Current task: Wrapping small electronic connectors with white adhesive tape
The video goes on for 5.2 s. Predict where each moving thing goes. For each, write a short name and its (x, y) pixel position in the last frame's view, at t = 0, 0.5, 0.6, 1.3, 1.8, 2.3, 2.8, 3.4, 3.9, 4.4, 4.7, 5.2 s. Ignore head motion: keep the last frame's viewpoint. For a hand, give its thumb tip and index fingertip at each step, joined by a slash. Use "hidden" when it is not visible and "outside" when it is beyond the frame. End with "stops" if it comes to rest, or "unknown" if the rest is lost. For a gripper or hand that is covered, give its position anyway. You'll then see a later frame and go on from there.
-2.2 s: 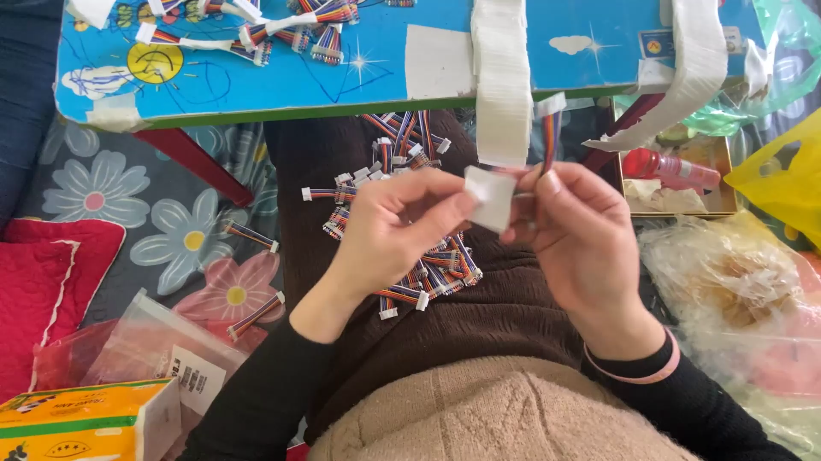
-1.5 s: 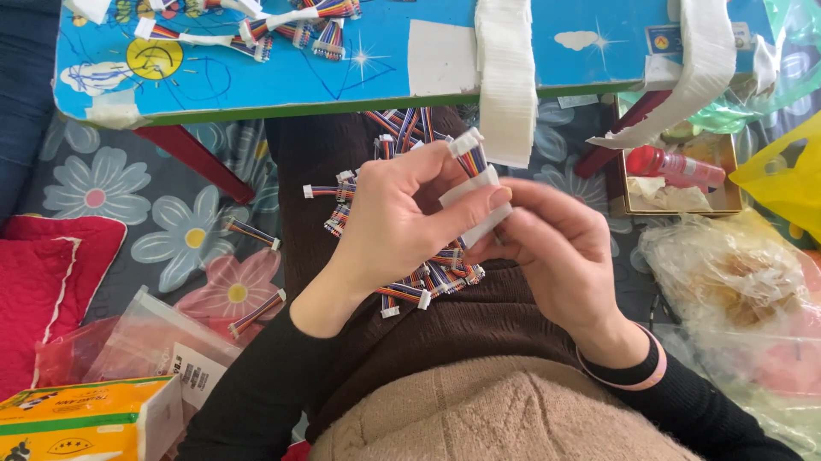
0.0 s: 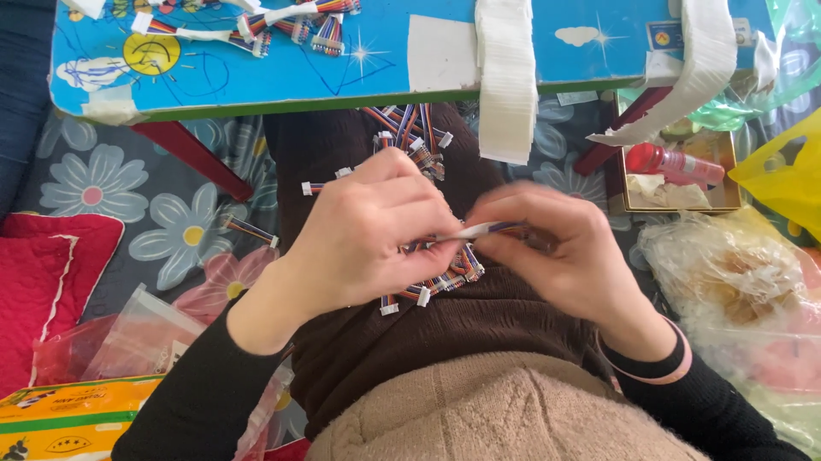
multicolored ribbon cable with white connectors: (470, 232) (454, 238) (457, 236) (450, 230) (333, 14) (349, 1) stops
white tape piece: (472, 232) (452, 239) (456, 237) (469, 227) hidden hidden hidden hidden hidden hidden hidden hidden
multicolored ribbon cable with white connectors: hidden hidden hidden hidden (439, 224) (448, 199) (448, 206) (460, 242) (469, 244) stops
left hand: (462, 235)/(456, 233) (463, 236)/(443, 234) (465, 237)/(449, 228) (482, 240)/(499, 212) outside/(298, 52) (455, 215)/(453, 177) (444, 186)/(455, 175) (449, 201)/(466, 186) (459, 223)/(475, 193) (466, 223)/(479, 190) stops
right hand: (474, 239)/(471, 229) (476, 237)/(462, 229) (477, 239)/(467, 230) (490, 229)/(479, 234) (435, 228)/(440, 217) (456, 199)/(459, 195) (463, 192)/(457, 179) (446, 223)/(446, 228) (457, 222)/(459, 228) (460, 219)/(460, 227) stops

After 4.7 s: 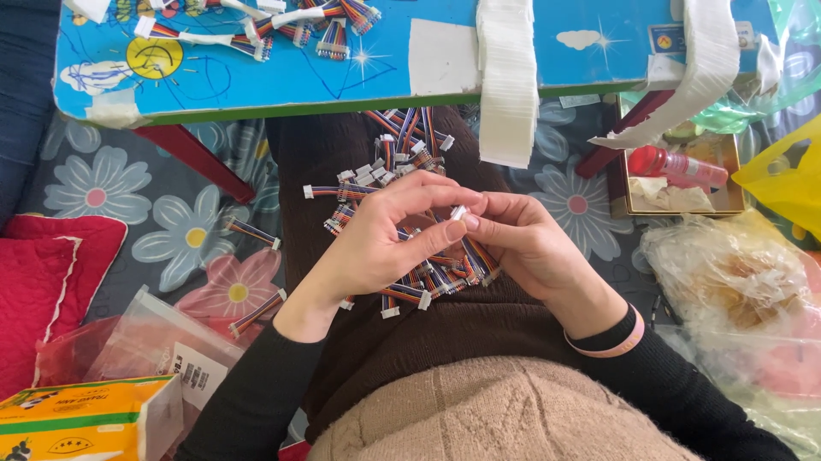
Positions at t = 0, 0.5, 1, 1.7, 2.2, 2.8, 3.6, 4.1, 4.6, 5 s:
multicolored ribbon cable with white connectors: (472, 246) (473, 242) (477, 236) (480, 236) (461, 228) (462, 222) (453, 260) (564, 134) (557, 120) (560, 122)
left hand: (464, 228)/(479, 194) (468, 225)/(482, 192) (468, 225)/(478, 190) (470, 223)/(477, 187) (446, 187)/(456, 168) (432, 202)/(443, 169) (458, 261)/(458, 257) (509, 142)/(516, 133) (535, 118)/(532, 108) (520, 121)/(521, 119)
right hand: (463, 221)/(463, 229) (463, 217)/(463, 225) (470, 209)/(467, 218) (471, 207)/(469, 215) (453, 228)/(449, 238) (466, 221)/(459, 221) (459, 268)/(452, 272) (560, 141)/(545, 142) (560, 133)/(547, 127) (564, 133)/(548, 132)

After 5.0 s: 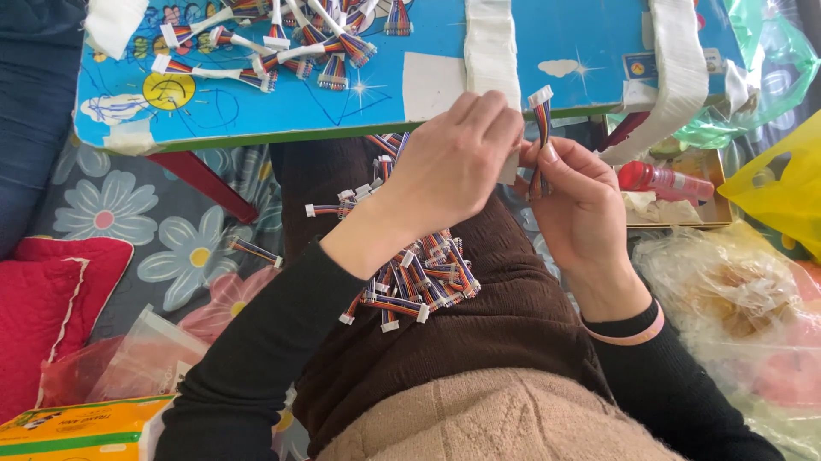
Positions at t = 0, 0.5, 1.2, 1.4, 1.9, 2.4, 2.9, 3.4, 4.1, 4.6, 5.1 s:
multicolored ribbon cable with white connectors: (541, 141) (552, 137) (555, 135) (554, 135) (553, 136) (552, 135) (551, 140) (560, 144) (498, 202) (456, 209) (445, 209)
white tape piece: hidden hidden hidden hidden hidden (509, 167) (499, 167) (463, 239) (456, 222) (454, 226) (445, 215)
left hand: (504, 140)/(505, 139) (515, 139)/(511, 142) (506, 142)/(511, 125) (504, 135)/(510, 136) (498, 142)/(500, 135) (497, 144)/(504, 133) (461, 188)/(492, 189) (461, 244)/(438, 187) (444, 225)/(443, 227) (463, 221)/(455, 228) (470, 208)/(452, 216)
right hand: (545, 151)/(530, 151) (552, 149)/(545, 152) (558, 146)/(547, 148) (556, 146)/(548, 147) (557, 145)/(545, 148) (554, 147)/(545, 149) (553, 151)/(549, 157) (557, 155)/(556, 159) (505, 219)/(492, 210) (469, 226)/(454, 218) (465, 236)/(463, 230)

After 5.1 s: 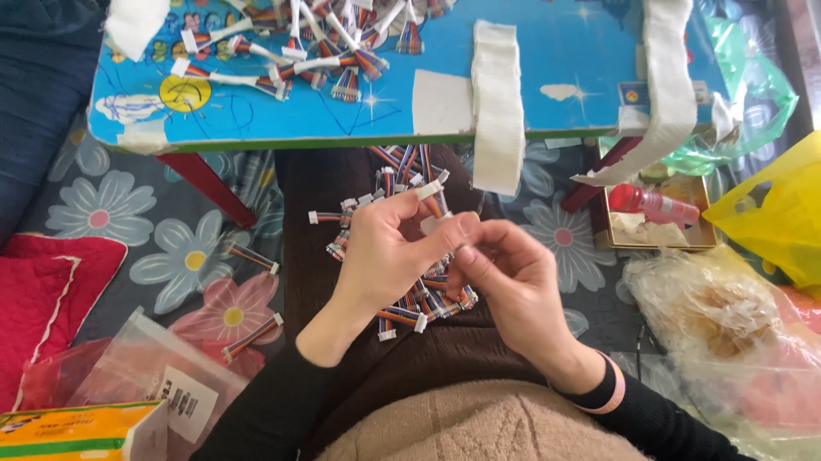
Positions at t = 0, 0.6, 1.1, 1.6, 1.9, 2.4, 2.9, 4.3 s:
multicolored ribbon cable with white connectors: (446, 224) (446, 262) (445, 264) (430, 266) (428, 269) (413, 230) (367, 65) (367, 65)
white tape piece: (446, 230) (434, 251) (442, 266) (428, 268) (428, 270) hidden hidden hidden
left hand: (471, 224)/(453, 231) (434, 269)/(436, 266) (430, 271)/(426, 277) (423, 264)/(416, 266) (423, 260)/(410, 270) (433, 251)/(437, 231) (358, 92)/(359, 98) (433, 251)/(439, 238)
right hand: (464, 251)/(462, 245) (445, 272)/(451, 269) (449, 273)/(443, 263) (437, 264)/(423, 262) (427, 269)/(427, 261) (442, 250)/(434, 278) (408, 251)/(362, 238) (435, 257)/(431, 259)

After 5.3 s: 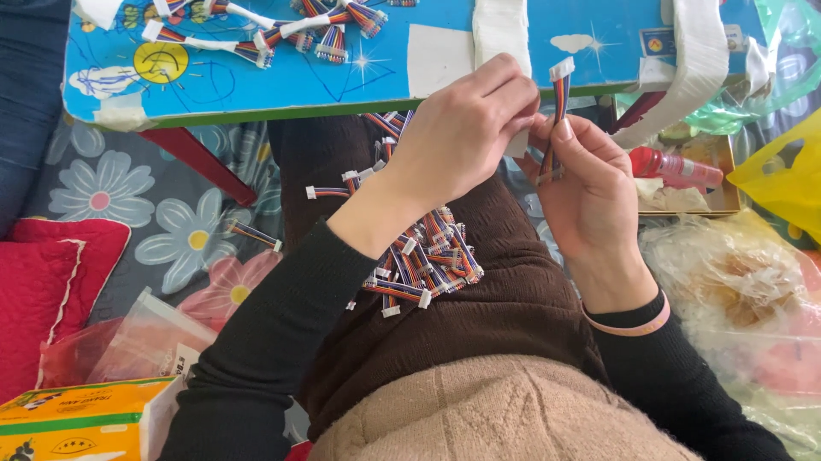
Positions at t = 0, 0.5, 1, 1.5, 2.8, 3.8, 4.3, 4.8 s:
multicolored ribbon cable with white connectors: (559, 122) (559, 119) (563, 116) (564, 120) (468, 173) (454, 224) (468, 231) (444, 230)
white tape piece: hidden hidden (517, 139) (492, 247) (460, 198) (441, 197) (447, 227) (438, 231)
left hand: (535, 114)/(523, 113) (520, 115)/(523, 105) (518, 115)/(515, 120) (473, 236)/(487, 230) (482, 191)/(457, 202) (452, 225)/(455, 218) (452, 254)/(438, 251) (433, 234)/(433, 230)
right hand: (559, 126)/(545, 123) (558, 126)/(550, 128) (561, 125)/(560, 124) (563, 130)/(560, 127) (478, 200)/(467, 184) (453, 227)/(462, 225) (456, 240)/(444, 218) (450, 240)/(448, 232)

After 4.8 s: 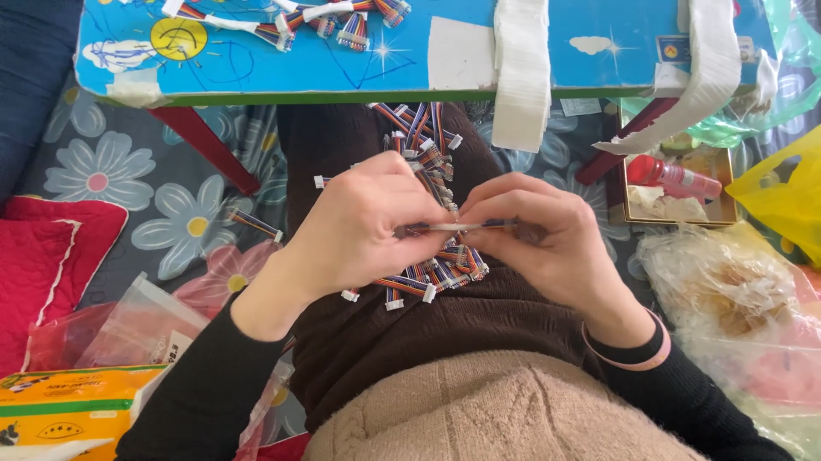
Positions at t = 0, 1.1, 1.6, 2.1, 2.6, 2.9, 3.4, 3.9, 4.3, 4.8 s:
multicolored ribbon cable with white connectors: (459, 227) (459, 228) (462, 225) (464, 219) (463, 217) (463, 217) (465, 217) (467, 215) (458, 188) (453, 188)
white tape piece: (453, 227) (457, 227) (461, 224) (461, 219) (458, 216) (458, 217) (459, 218) (460, 215) (457, 188) (452, 188)
left hand: (448, 230)/(448, 226) (459, 233)/(444, 227) (459, 227)/(448, 222) (447, 222)/(438, 217) (434, 212)/(442, 213) (432, 209)/(441, 205) (424, 205)/(438, 200) (418, 229)/(429, 218) (414, 237)/(414, 230) (411, 240)/(415, 179)
right hand: (464, 237)/(464, 229) (466, 229)/(462, 225) (466, 228)/(461, 224) (477, 215)/(472, 217) (478, 213)/(473, 212) (479, 211)/(472, 212) (479, 213)/(472, 214) (482, 211)/(476, 211) (472, 189)/(467, 189) (468, 190)/(465, 188)

